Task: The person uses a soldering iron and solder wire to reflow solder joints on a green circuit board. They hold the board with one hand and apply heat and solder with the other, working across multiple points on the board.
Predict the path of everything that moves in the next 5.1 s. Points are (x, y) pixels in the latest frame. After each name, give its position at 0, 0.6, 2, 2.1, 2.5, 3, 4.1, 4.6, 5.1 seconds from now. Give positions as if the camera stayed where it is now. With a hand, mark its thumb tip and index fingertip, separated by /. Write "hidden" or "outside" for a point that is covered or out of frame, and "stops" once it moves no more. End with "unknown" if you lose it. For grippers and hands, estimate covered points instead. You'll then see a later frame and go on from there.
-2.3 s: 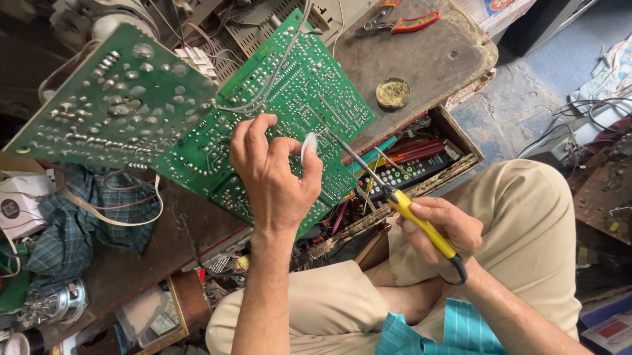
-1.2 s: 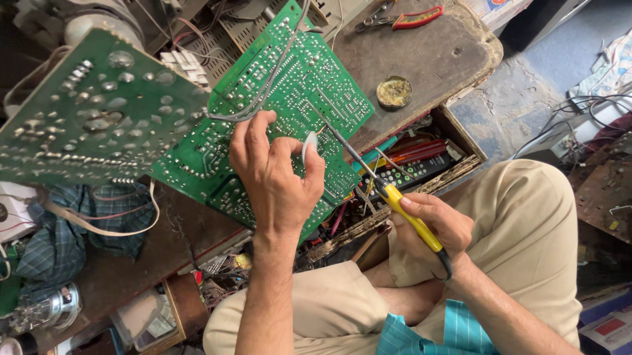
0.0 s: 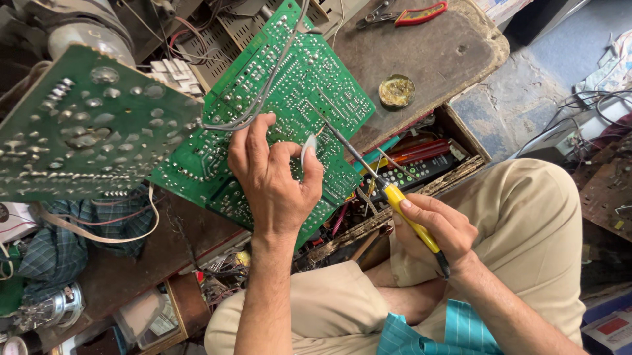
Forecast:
yellow-handled soldering iron: (392, 194) (474, 236) (454, 217) (447, 215) (442, 213) (451, 213) (459, 223) (449, 214) (444, 211)
small white desoldering wick spool: (308, 151) (336, 167) (334, 159) (332, 159) (329, 158) (334, 158) (338, 167) (332, 165) (328, 166)
left hand: (310, 147)/(295, 153) (360, 174)/(340, 179) (356, 156)/(339, 165) (351, 155)/(335, 164) (348, 154)/(332, 163) (357, 153)/(338, 167) (365, 169)/(348, 180) (355, 167)/(337, 178) (350, 166)/(332, 178)
right hand: (397, 207)/(403, 202) (488, 253)/(497, 241) (466, 234)/(474, 222) (460, 230)/(467, 221) (450, 228)/(460, 217) (458, 224)/(467, 220) (464, 237)/(478, 229) (456, 230)/(469, 219) (450, 228)/(463, 217)

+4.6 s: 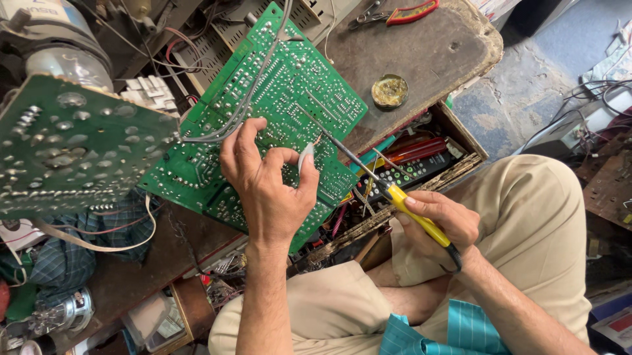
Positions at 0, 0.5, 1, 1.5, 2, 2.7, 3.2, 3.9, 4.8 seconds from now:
yellow-handled soldering iron: (395, 194) (390, 192) (410, 190) (448, 224) (449, 218) (450, 209) (462, 186) (414, 125) (440, 216)
small white desoldering wick spool: (306, 158) (303, 158) (302, 160) (290, 195) (137, 287) (121, 254) stops
piece of solder wire: hidden hidden hidden hidden hidden hidden hidden (323, 204) (283, 156)
left hand: (309, 155)/(294, 165) (305, 155)/(291, 165) (306, 160)/(292, 168) (266, 228)/(250, 234) (96, 322)/(95, 325) (112, 270)/(110, 267) (327, 301)/(330, 299) (309, 204)/(306, 193) (272, 170)/(263, 169)
right hand: (402, 209)/(409, 198) (397, 207)/(403, 196) (425, 208)/(427, 191) (468, 247)/(475, 233) (465, 225)/(456, 217) (429, 253)/(427, 247) (449, 288)/(434, 221) (391, 176)/(395, 153) (413, 243)/(417, 229)

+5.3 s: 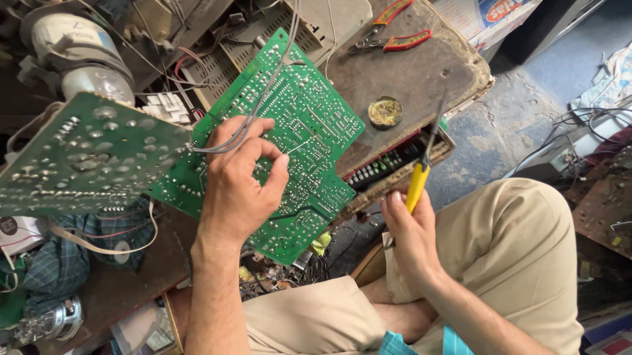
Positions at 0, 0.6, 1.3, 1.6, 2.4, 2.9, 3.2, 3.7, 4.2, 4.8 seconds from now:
yellow-handled soldering iron: (422, 173) (415, 143) (377, 96) (392, 125) (369, 187) (372, 187) (388, 170) (434, 142) (399, 121) (460, 126)
large green circuit board: (265, 148) (265, 148) (274, 153) (277, 146) (273, 158) (254, 174) (268, 162) (273, 152) (271, 151) (274, 145)
piece of solder wire: (298, 147) (310, 159) hidden hidden hidden (241, 180) (285, 183) (298, 167) (311, 173) (316, 165)
left hand: (284, 159)/(274, 158) (294, 169)/(285, 165) (221, 241)/(216, 236) (170, 170)/(165, 165) (166, 150)/(163, 139) (225, 196)/(212, 197) (268, 189)/(256, 188) (280, 180)/(269, 178) (293, 179)/(286, 174) (299, 174)/(293, 167)
right hand: (396, 196)/(398, 189) (405, 169)/(414, 152) (356, 131)/(371, 119) (360, 155)/(374, 151) (339, 211)/(352, 204) (342, 208)/(356, 204) (361, 192)/(372, 192) (422, 175)/(426, 153) (372, 151)/(385, 142) (456, 146)/(474, 120)

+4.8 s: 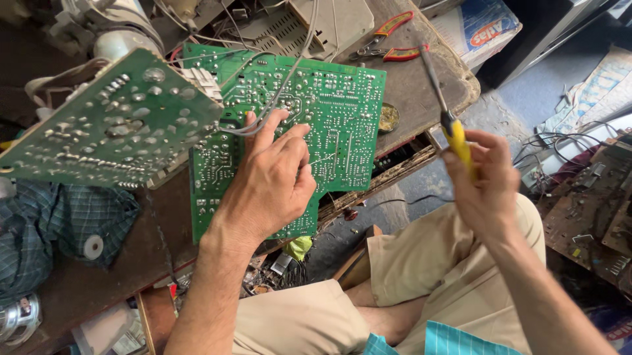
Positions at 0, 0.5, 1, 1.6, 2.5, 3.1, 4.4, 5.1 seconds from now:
yellow-handled soldering iron: (454, 133) (450, 163) (436, 164) (430, 162) (427, 164) (428, 162) (433, 159) (441, 157)
right hand: (449, 151)/(466, 129) (459, 175)/(467, 165) (446, 176)/(452, 160) (440, 174)/(446, 157) (435, 175)/(443, 159) (436, 173)/(443, 157) (442, 170)/(450, 154) (447, 166)/(455, 152)

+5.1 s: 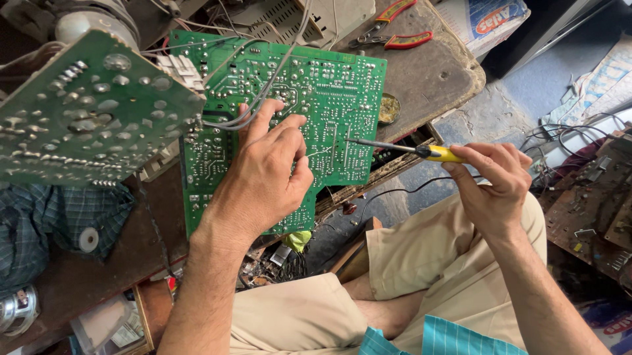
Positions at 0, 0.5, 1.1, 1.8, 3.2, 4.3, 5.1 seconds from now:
yellow-handled soldering iron: (438, 154) (434, 150) (430, 150) (427, 149) (489, 108) (439, 153) (431, 151)
piece of solder wire: (319, 152) (321, 143) (321, 143) (320, 142) (321, 138) (325, 138) (326, 139)
left hand: (302, 158)/(298, 151) (305, 152)/(301, 146) (306, 153)/(302, 145) (306, 151)/(302, 144) (306, 146)/(302, 138) (312, 147)/(306, 142) (311, 148)/(307, 143)
right hand: (444, 163)/(453, 149) (442, 160)/(451, 146) (437, 161)/(447, 145) (434, 160)/(444, 143) (504, 125)/(513, 113) (446, 166)/(453, 149) (441, 164)/(448, 147)

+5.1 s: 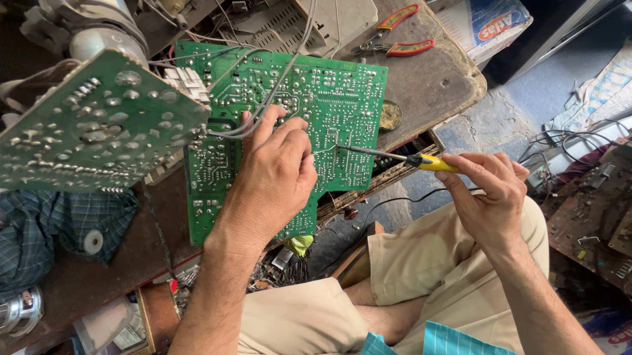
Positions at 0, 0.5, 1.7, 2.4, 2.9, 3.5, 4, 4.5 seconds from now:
yellow-handled soldering iron: (430, 162) (428, 162) (442, 157) (431, 161) (428, 159) (431, 161) (427, 160) (438, 159)
right hand: (439, 174)/(446, 158) (436, 175)/(443, 157) (449, 169)/(458, 154) (440, 172)/(448, 155) (437, 174)/(445, 156) (441, 173)/(450, 155) (435, 173)/(445, 155) (445, 169)/(452, 154)

